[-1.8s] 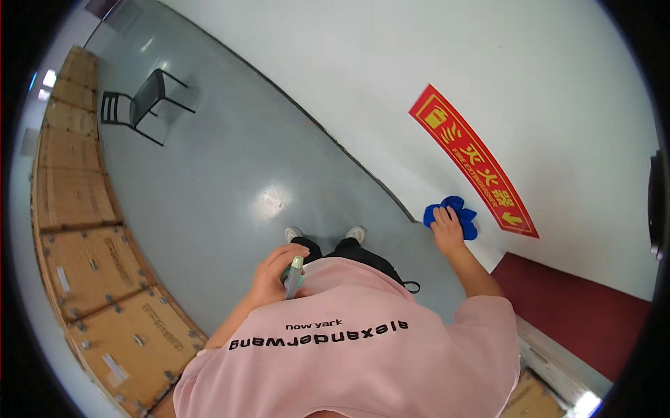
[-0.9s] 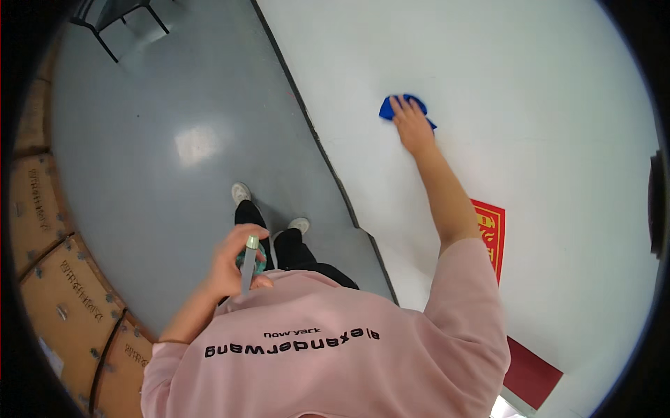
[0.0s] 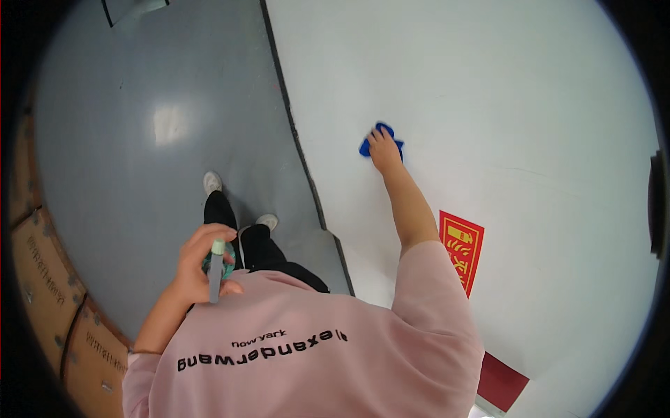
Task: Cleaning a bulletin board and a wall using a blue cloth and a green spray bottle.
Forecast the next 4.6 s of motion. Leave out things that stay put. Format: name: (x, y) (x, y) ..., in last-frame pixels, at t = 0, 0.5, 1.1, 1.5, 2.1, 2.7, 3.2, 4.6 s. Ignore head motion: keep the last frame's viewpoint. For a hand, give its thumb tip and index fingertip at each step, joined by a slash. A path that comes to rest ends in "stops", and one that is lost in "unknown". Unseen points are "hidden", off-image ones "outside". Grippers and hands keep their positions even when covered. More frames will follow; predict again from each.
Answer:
blue cloth: (381, 142) (537, 47) (467, 140) hidden (463, 117) hidden (417, 53) (365, 69)
green spray bottle: (217, 266) (201, 278) (126, 250) (124, 236) (88, 194) (107, 63) (140, 13) hidden
left hand: (248, 293)/(231, 237) (231, 313)/(217, 249) (141, 296)/(139, 209) (133, 283)/(146, 190) (97, 232)/(104, 146) (106, 84)/(133, 30) (138, 33)/outside unknown
right hand: (371, 151)/(372, 143) (529, 52)/(527, 44) (455, 148)/(461, 130) unknown

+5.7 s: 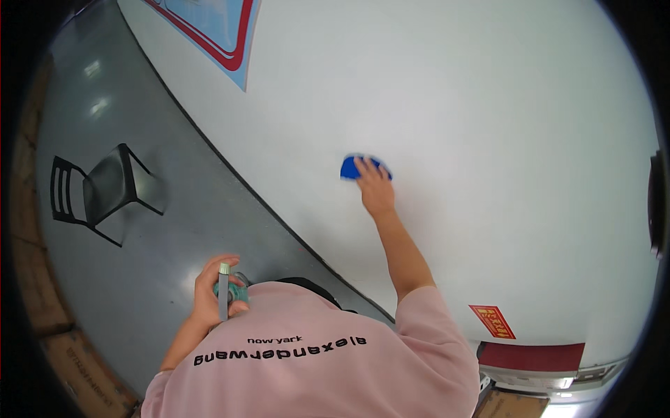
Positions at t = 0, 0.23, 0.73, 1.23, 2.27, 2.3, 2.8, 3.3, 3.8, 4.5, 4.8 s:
blue cloth: (365, 167) (360, 215) (292, 234) (268, 223) (436, 97) (412, 112) (401, 114) (466, 32) (344, 188) (489, 51) (361, 107)
green spray bottle: (229, 292) (200, 284) (208, 262) (227, 254) (228, 242) (229, 242) (214, 250) (206, 253) (186, 262) (175, 252) (171, 233)
left hand: (248, 314)/(232, 261) (208, 284)/(198, 249) (222, 273)/(237, 233) (233, 252)/(261, 223) (235, 253)/(249, 215) (234, 253)/(249, 215) (223, 260)/(228, 220) (216, 263)/(217, 225) (194, 271)/(193, 235) (178, 258)/(178, 221) (174, 240)/(177, 206)
right hand: (357, 183)/(357, 173) (355, 221)/(352, 219) (311, 219)/(289, 211) (298, 231)/(297, 203) (415, 115)/(418, 88) (389, 129)/(386, 103) (396, 124)/(379, 105) (431, 44)/(435, 8) (342, 200)/(335, 193) (456, 50)/(477, 24) (349, 121)/(343, 100)

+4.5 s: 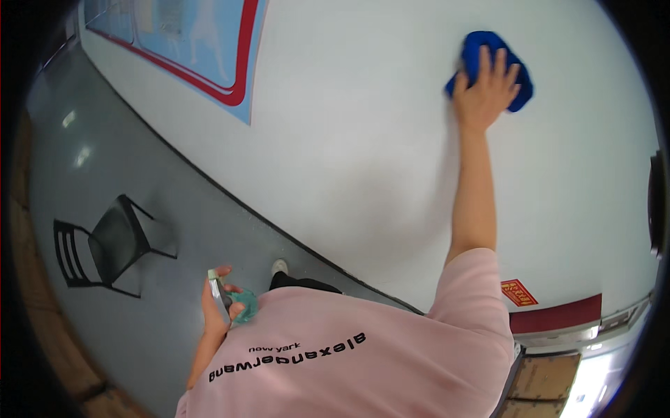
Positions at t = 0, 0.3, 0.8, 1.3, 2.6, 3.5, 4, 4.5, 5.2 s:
blue cloth: (492, 71) (374, 127) (335, 182) (495, 202) (496, 154) outside outside (360, 3) (304, 137)
green spray bottle: (232, 302) (222, 285) (186, 215) (210, 168) (204, 167) (178, 171) (161, 174) (165, 165) (138, 166)
left hand: (242, 309)/(223, 270) (232, 292)/(217, 255) (192, 213)/(183, 188) (212, 161)/(213, 146) (209, 162)/(206, 142) (180, 164)/(182, 153) (165, 168)/(167, 158) (174, 178)/(176, 154) (143, 166)/(147, 154)
right hand: (462, 71)/(481, 47) (364, 142)/(357, 123) (331, 192)/(322, 179) (491, 199)/(511, 208) (490, 141)/(515, 154) (342, 21)/outside unknown

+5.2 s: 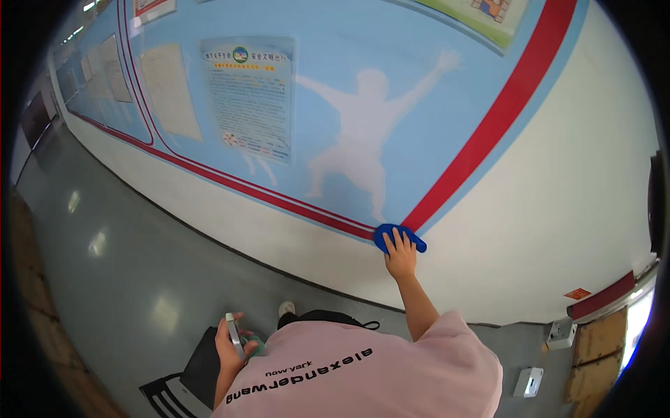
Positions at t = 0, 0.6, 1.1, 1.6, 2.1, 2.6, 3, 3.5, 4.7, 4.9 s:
blue cloth: (398, 238) (433, 127) (356, 61) (373, 69) (435, 107) (440, 111) (423, 187) (376, 249) (257, 193) (256, 191)
green spray bottle: (242, 341) (195, 280) (197, 253) (179, 236) (169, 234) (178, 228) (174, 227) (185, 228) (224, 285) (218, 280)
left hand: (258, 346)/(237, 317) (198, 285)/(188, 256) (197, 256)/(195, 232) (180, 239)/(185, 217) (166, 231)/(172, 212) (181, 237)/(188, 211) (172, 235)/(181, 209) (189, 241)/(198, 214) (239, 286)/(223, 269) (234, 280)/(219, 267)
right hand: (386, 253)/(384, 234) (404, 132)/(428, 104) (321, 85)/(334, 43) (351, 93)/(351, 53) (420, 97)/(450, 89) (417, 116)/(441, 89) (408, 179)/(448, 185) (387, 247)/(383, 245) (269, 182)/(259, 182) (266, 181)/(260, 182)

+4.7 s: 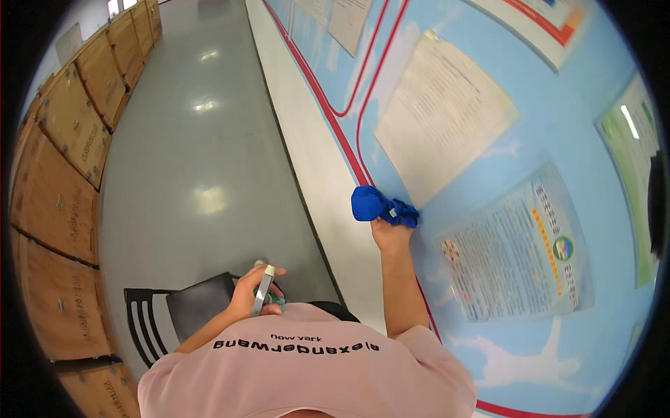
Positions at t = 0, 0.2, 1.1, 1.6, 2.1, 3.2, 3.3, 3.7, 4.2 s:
blue cloth: (382, 207) (381, 200) (400, 128) (387, 118) (425, 74) outside outside outside outside
green spray bottle: (266, 295) (264, 278) (230, 178) (242, 137) (269, 116) (246, 97) (242, 95) (226, 93) (221, 96)
left hand: (282, 315)/(279, 272) (282, 298)/(277, 260) (234, 185)/(242, 166) (247, 137)/(248, 129) (273, 118)/(280, 114) (251, 96)/(260, 91) (247, 94)/(255, 89) (230, 93)/(238, 87) (225, 98)/(231, 89)
right hand: (404, 205)/(395, 197) (401, 199)/(393, 195) (390, 132)/(400, 124) (374, 127)/(378, 107) (408, 85)/(417, 64) outside outside outside outside

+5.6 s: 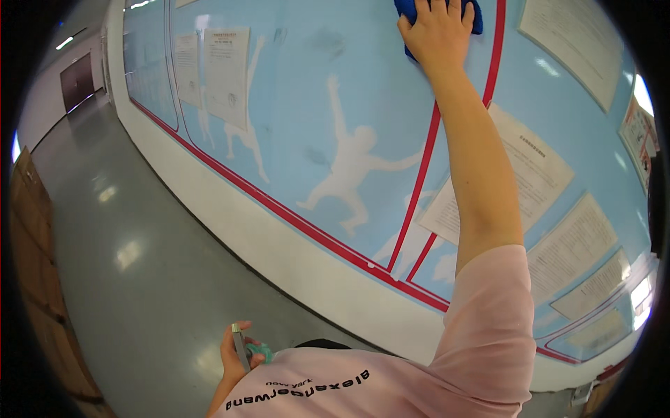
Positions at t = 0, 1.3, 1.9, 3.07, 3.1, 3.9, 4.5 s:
blue cloth: (438, 15) (408, 182) (377, 192) (492, 307) (490, 306) (446, 273) (444, 275)
green spray bottle: (249, 351) (219, 328) (244, 324) (321, 354) (320, 354) (290, 346) (294, 344)
left hand: (263, 359)/(245, 325) (227, 337)/(223, 307) (250, 339)/(255, 307) (328, 368)/(331, 335) (328, 369)/(330, 336) (305, 359)/(296, 326) (309, 360)/(301, 326)
right hand: (407, 19)/outside (408, 198)/(393, 176) (355, 209)/(360, 182) (469, 309)/(487, 299) (467, 307)/(487, 298) (424, 282)/(434, 264) (424, 285)/(433, 267)

